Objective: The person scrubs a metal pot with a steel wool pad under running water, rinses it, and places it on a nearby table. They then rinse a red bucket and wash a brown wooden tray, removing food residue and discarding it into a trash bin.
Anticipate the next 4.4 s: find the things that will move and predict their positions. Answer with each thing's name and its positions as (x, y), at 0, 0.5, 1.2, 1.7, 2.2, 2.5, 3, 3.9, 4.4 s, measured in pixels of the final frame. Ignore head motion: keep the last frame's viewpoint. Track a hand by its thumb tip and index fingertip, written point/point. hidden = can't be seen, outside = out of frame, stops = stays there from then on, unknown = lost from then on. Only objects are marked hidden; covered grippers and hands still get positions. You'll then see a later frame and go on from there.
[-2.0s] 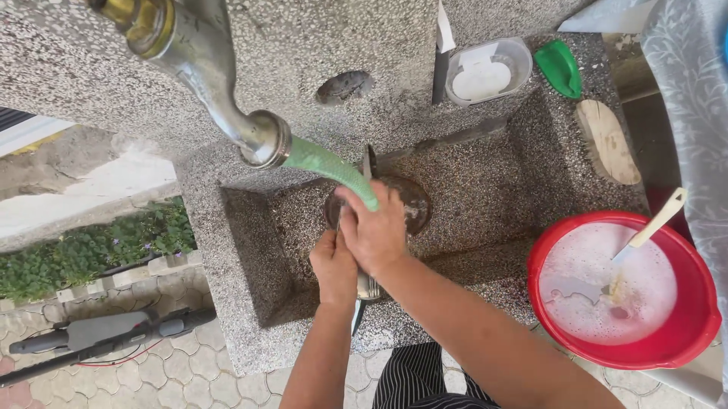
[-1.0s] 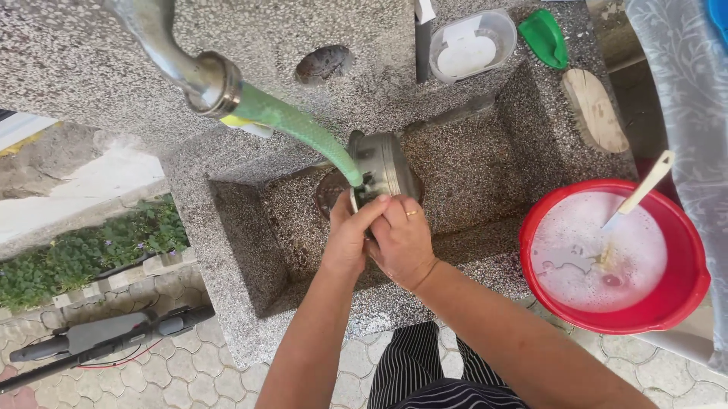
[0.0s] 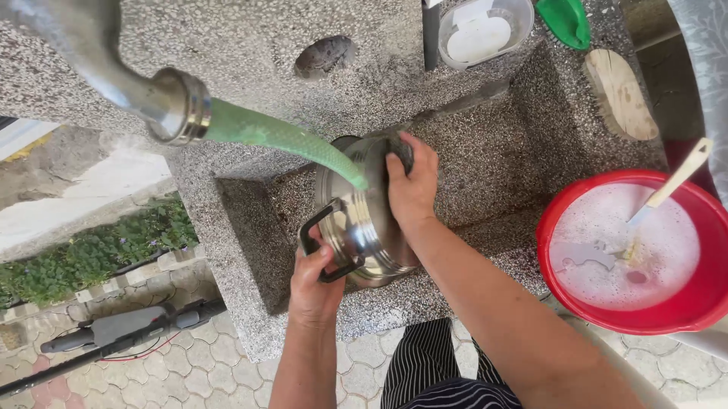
steel pot with two handles: (366, 214) (411, 175) (345, 219) (374, 213) (403, 161) (398, 185) (357, 223) (381, 230) (426, 205)
dark steel wool pad: (399, 153) (466, 226) (380, 192) (400, 173) (437, 191) (423, 138) (422, 178) (421, 238) (389, 185)
left hand: (331, 247)/(334, 209) (393, 190)/(388, 172) (352, 226)/(337, 216) (376, 234)/(365, 206) (413, 172)/(377, 154) (409, 223)/(396, 188) (323, 222)/(332, 184) (294, 240)/(314, 229) (327, 213)/(349, 200)
right hand: (387, 161)/(401, 138) (478, 208)/(476, 209) (361, 184)/(370, 156) (391, 179)/(392, 160) (429, 178)/(440, 174) (401, 149)/(413, 122) (383, 238)/(358, 208) (429, 249)/(429, 244) (396, 203)/(388, 181)

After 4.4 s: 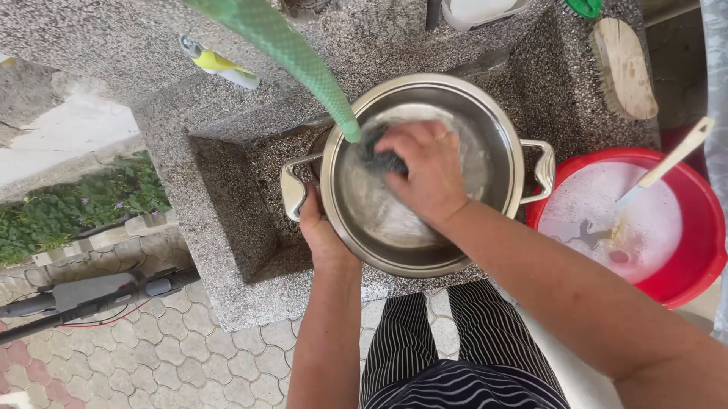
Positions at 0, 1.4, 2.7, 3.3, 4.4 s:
steel pot with two handles: (421, 175) (411, 163) (394, 160) (412, 158) (375, 191)
dark steel wool pad: (381, 152) (428, 151) (428, 123) hidden (360, 157)
left hand: (313, 177)/(338, 165) (317, 174)/(340, 156) (305, 175)/(322, 168) (335, 148)/(342, 151) (292, 186)/(297, 190)
right hand: (387, 173)/(381, 147) (427, 172)/(435, 142) (425, 125)/(438, 109) (367, 196)/(366, 202) (359, 177)/(365, 142)

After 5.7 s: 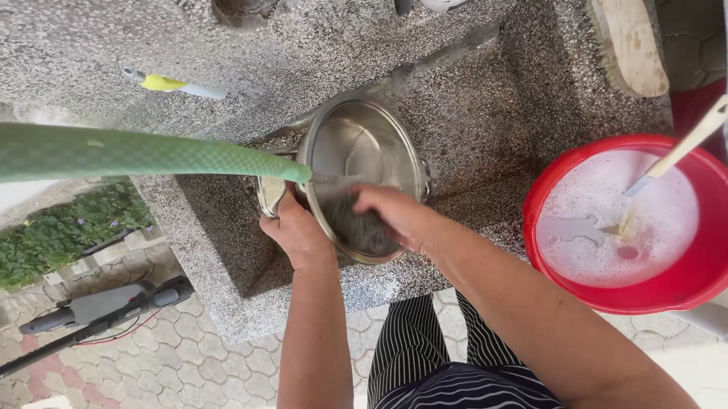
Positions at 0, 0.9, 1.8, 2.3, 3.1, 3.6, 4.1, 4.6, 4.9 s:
steel pot with two handles: (364, 177) (358, 170) (426, 237) (426, 155) (362, 213) (325, 184) (305, 194) (489, 220) (441, 221)
dark steel wool pad: (359, 216) (366, 219) hidden hidden (469, 177) stops
left hand: (289, 180)/(272, 199) (289, 187)/(283, 186) (319, 219)/(331, 204) (307, 138)/(291, 113) (262, 172)/(251, 153) (188, 164)/(203, 168) (183, 219)/(230, 210) (375, 166)/(377, 165) (313, 198)/(321, 170)
right hand: (348, 210)/(341, 199) (355, 233)/(353, 220) (545, 234)/(558, 248) (561, 182)/(552, 190) (426, 229)/(427, 240) (425, 172)/(405, 211) (396, 155)/(416, 171) (668, 197)/(629, 211) (588, 233)/(599, 212)

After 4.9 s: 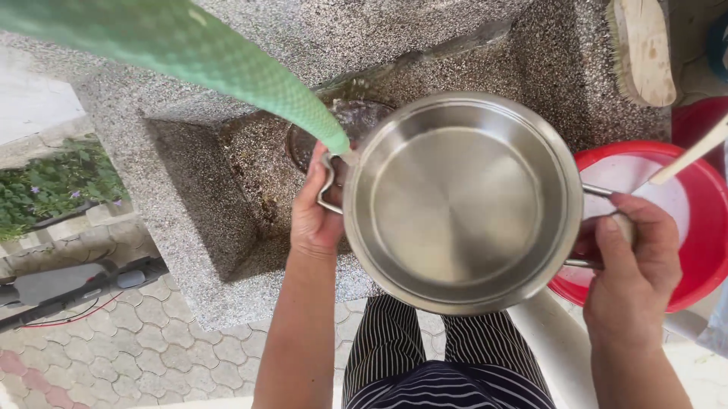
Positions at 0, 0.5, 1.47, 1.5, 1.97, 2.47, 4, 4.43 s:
steel pot with two handles: (462, 202) (342, 140) (488, 206) (498, 194) (434, 195) (330, 248) (386, 323) (520, 378)
left hand: (327, 167)/(335, 139) (166, 196)/(169, 145) (342, 175)/(355, 174) (349, 158)/(361, 158) (310, 149)/(309, 164) (199, 199)/(199, 178) (255, 225)/(302, 220) (354, 198)/(396, 200)
right hand: (608, 224)/(622, 203) (469, 84)/(459, 80) (686, 187)/(673, 166) (708, 191)/(693, 168) (569, 192)/(563, 182) (411, 234)/(415, 246) (506, 408)/(492, 366) outside

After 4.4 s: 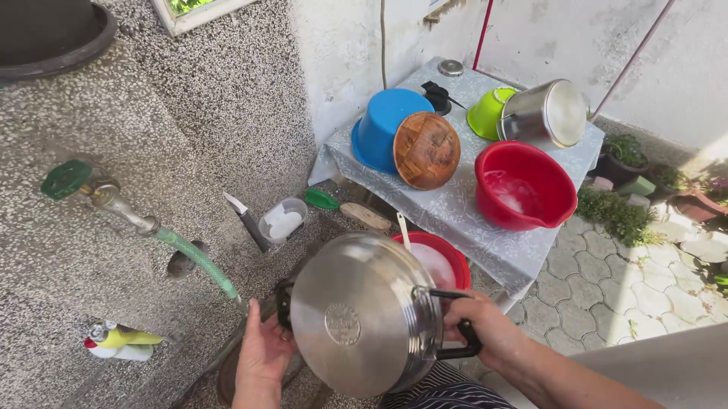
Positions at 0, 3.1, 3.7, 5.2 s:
steel pot with two handles: (362, 315) (484, 82) (484, 82) hidden
small red bucket with white grip: (524, 187) (524, 187) (467, 228) (259, 315)
right hand: (448, 321)/(428, 308) (496, 97)/(494, 102) (523, 210)/(527, 210) (229, 304)/(241, 309)

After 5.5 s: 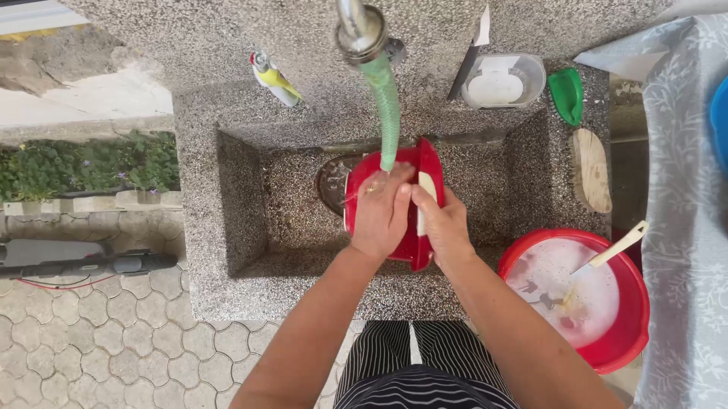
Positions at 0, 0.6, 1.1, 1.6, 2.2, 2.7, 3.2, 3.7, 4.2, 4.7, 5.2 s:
small red bucket with white grip: (396, 204) (379, 204) (388, 188) (387, 214) (403, 189) (403, 210) (381, 230) (309, 231) (325, 247) (237, 226) (192, 135)
left hand: (409, 189)/(412, 174) (321, 183)/(339, 193) (346, 194)/(354, 184) (342, 244)/(339, 249) (328, 210)/(345, 207) (350, 225)/(359, 235) (352, 268)/(339, 264) (290, 284)/(302, 269) (287, 292)/(302, 290) (197, 258)/(190, 253) (179, 169)/(171, 177)
right hand: (401, 187)/(411, 188) (391, 174)/(400, 176) (346, 176)/(366, 179) (417, 230)/(442, 215) (451, 218)/(463, 192) (446, 225)/(465, 202) (455, 224)/(455, 206) (566, 308)/(563, 299) (518, 299)/(519, 286) (471, 292)/(483, 299) (445, 298)/(449, 294)

